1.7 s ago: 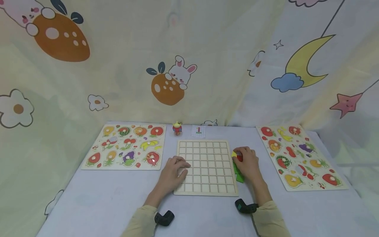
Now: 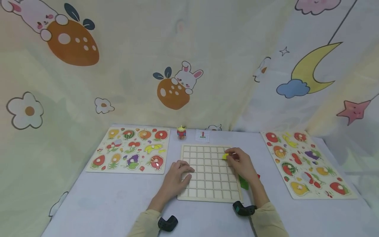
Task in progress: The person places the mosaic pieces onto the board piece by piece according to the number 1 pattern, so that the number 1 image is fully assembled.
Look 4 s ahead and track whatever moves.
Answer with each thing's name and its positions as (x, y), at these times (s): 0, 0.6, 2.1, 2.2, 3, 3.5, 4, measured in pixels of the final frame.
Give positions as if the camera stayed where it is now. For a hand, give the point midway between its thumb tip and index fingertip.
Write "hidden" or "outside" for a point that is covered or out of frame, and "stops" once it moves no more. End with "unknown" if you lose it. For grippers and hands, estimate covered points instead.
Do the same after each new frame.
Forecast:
yellow square mosaic tile: (225, 157) (214, 154) (200, 156) stops
right hand: (228, 155) (217, 152) (202, 154) (202, 154) (213, 153) (231, 157) (246, 167)

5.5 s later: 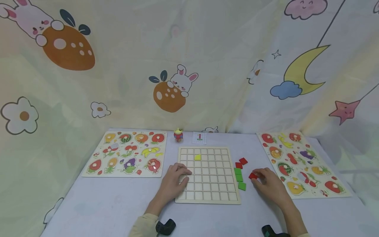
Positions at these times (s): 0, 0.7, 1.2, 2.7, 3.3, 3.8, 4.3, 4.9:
red square mosaic tile: (253, 176) (243, 169) (234, 165) (212, 157) (206, 157) stops
right hand: (254, 178) (245, 172) (235, 166) (213, 158) (206, 158) (205, 158) (205, 158) (209, 157)

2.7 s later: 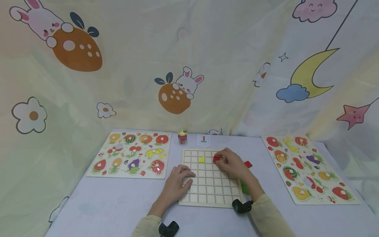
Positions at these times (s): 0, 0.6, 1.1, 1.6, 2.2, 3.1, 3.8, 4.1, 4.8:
red square mosaic tile: (216, 159) (210, 159) stops
right hand: (217, 160) (210, 160) (209, 160) (209, 161) (213, 159) (236, 160) (248, 163) (250, 165) (250, 165)

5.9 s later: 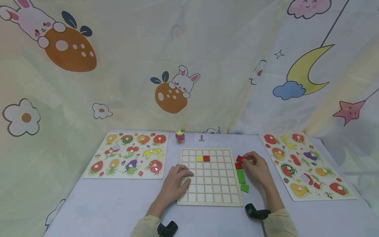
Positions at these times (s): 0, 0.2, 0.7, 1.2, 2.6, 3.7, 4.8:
red square mosaic tile: (239, 159) (235, 159) (229, 159) (220, 161) (207, 165) stops
right hand: (245, 159) (241, 158) (234, 158) (225, 159) (210, 165) (229, 159) (243, 163)

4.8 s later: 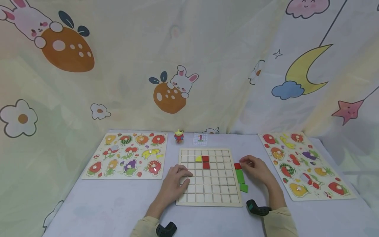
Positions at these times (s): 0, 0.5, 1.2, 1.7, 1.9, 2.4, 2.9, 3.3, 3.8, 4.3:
red square mosaic tile: (237, 166) (238, 166) (240, 165) (237, 163) (237, 163) (230, 163) (224, 165) (220, 165) (214, 168) (210, 169)
right hand: (243, 163) (241, 167) (243, 166) (241, 164) (240, 163) (234, 162) (228, 163) (223, 164) (218, 166) (214, 168)

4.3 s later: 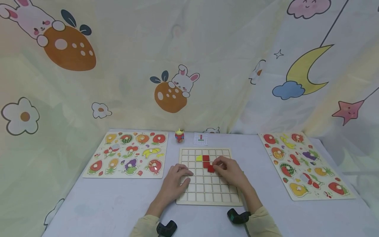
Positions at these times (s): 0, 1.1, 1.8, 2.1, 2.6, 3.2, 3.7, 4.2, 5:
green square mosaic tile: (240, 173) (240, 173) (240, 173) (240, 173) (240, 173) (240, 173) (240, 173) (241, 170) (243, 165)
right hand: (215, 167) (210, 171) (210, 172) (210, 171) (215, 167) (234, 162) (245, 167) (244, 169) (246, 163)

